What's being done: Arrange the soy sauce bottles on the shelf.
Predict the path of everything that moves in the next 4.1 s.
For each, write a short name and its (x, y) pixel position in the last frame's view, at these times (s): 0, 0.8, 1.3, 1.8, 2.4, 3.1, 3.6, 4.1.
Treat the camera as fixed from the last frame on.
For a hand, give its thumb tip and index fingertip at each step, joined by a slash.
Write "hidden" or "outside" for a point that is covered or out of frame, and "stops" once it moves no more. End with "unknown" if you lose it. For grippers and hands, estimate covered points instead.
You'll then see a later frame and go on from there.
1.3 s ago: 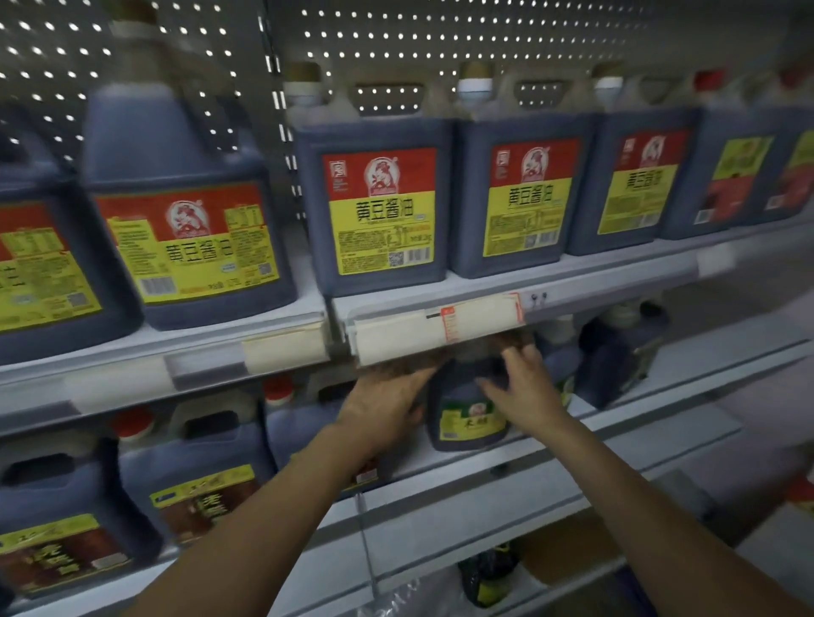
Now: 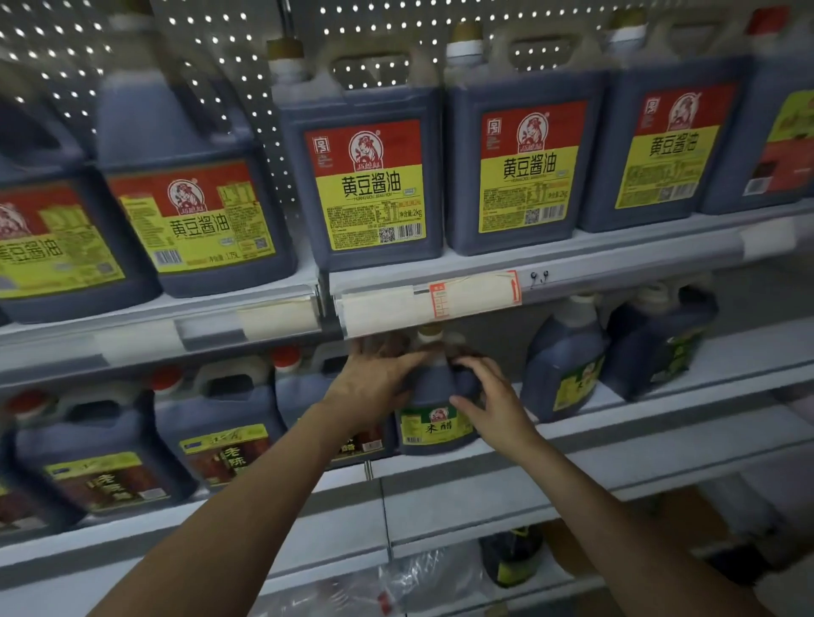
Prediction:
rice vinegar jug with green and yellow label: (563, 363) (574, 362) (586, 360) (544, 375) (527, 380) (526, 375) (525, 366) (525, 366)
dark vinegar jug with black and green label: (659, 341) (659, 341) (659, 341) (659, 341) (659, 341) (659, 341) (658, 346) (630, 354)
left hand: (408, 390)/(432, 344) (534, 374)/(552, 324) (568, 352)/(564, 299) (519, 366)/(537, 312) (508, 362)/(533, 308) (516, 365)/(522, 330) (659, 339)/(647, 305) (624, 345)/(631, 302)
right hand: (452, 397)/(454, 363) (588, 352)/(601, 319) (582, 359)/(580, 316) (545, 381)/(545, 343) (539, 378)/(536, 345) (547, 378)/(542, 345) (696, 332)/(694, 293) (662, 339)/(662, 305)

